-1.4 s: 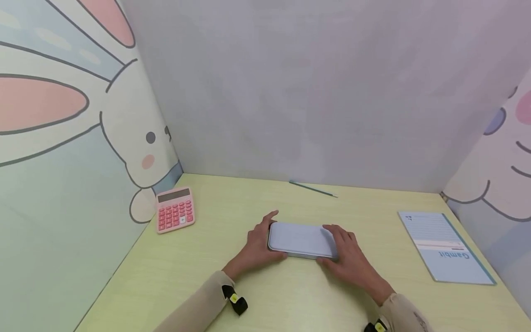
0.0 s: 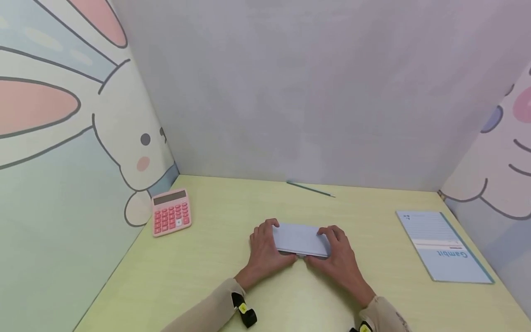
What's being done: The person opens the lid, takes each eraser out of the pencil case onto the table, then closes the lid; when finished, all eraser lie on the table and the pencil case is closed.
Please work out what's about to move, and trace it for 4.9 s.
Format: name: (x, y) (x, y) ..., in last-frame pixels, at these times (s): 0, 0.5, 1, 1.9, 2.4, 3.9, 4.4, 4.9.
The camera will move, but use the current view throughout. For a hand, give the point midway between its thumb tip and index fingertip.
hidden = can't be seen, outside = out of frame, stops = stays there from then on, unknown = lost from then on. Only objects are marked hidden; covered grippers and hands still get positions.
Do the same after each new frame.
light pink eraser: hidden hidden hidden (322, 238) (322, 238) (320, 235) (334, 224) (343, 218)
left hand: (287, 244) (284, 235) (278, 230) (280, 230) (280, 233) stops
right hand: (314, 249) (323, 245) (332, 231) (335, 209) (337, 204) (323, 238) (340, 224) (348, 219)

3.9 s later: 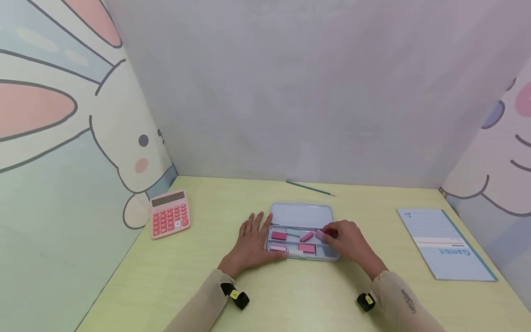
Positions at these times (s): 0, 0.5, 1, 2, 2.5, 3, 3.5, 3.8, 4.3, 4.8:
light pink eraser: (320, 235) (335, 223) (344, 217) stops
dark pink eraser: (306, 236) (306, 236) (306, 236) (306, 236) (306, 236) (306, 236) (305, 235) (305, 236) (306, 237) (327, 227)
right hand: (323, 238) (340, 224) (349, 218) (347, 216) (334, 225) (312, 244) (311, 238) (310, 239) (312, 240) (333, 230)

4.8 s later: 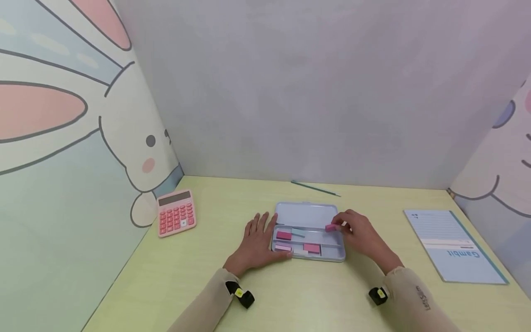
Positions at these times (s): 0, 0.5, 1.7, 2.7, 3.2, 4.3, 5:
dark pink eraser: (332, 227) (361, 220) (369, 218) stops
right hand: (338, 230) (367, 223) (376, 219) (375, 217) (354, 222) (306, 237) (305, 238)

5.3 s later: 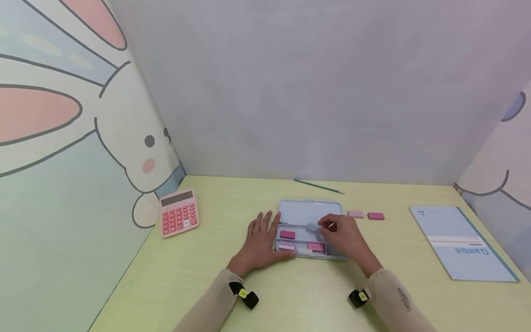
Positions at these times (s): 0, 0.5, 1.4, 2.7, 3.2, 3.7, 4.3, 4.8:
light blue eraser: (313, 227) (351, 223) (356, 222) stops
dark pink eraser: (287, 234) (287, 234) (287, 234) (287, 234) (287, 234) (287, 234) (287, 234) (308, 228)
right hand: (321, 231) (362, 223) (367, 223) (311, 234) (295, 237) (293, 237) (294, 237) (315, 229)

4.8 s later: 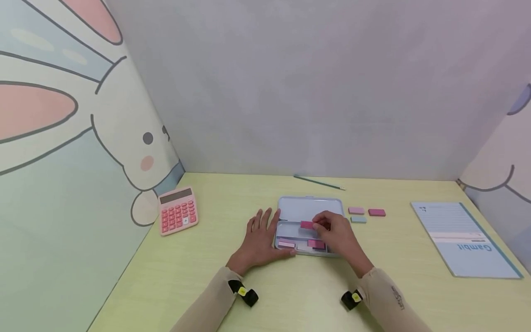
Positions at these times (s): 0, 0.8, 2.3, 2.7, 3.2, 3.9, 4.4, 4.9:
dark pink eraser: (308, 225) (365, 218) (379, 221) stops
right hand: (316, 227) (373, 217) (392, 220) (391, 219) (392, 219) (371, 215) (336, 219) (305, 236)

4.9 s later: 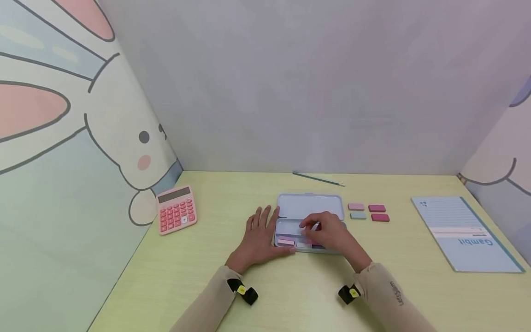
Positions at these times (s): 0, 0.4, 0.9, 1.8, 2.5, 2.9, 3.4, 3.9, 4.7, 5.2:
light purple eraser: (285, 240) (285, 240) (286, 240) (292, 231) (321, 224) (343, 224) (360, 226) (361, 228) (361, 227) hidden
right hand: (304, 233) (296, 242) (295, 244) (300, 231) (328, 225) (351, 225) (369, 226) (374, 227) (369, 224) (343, 227)

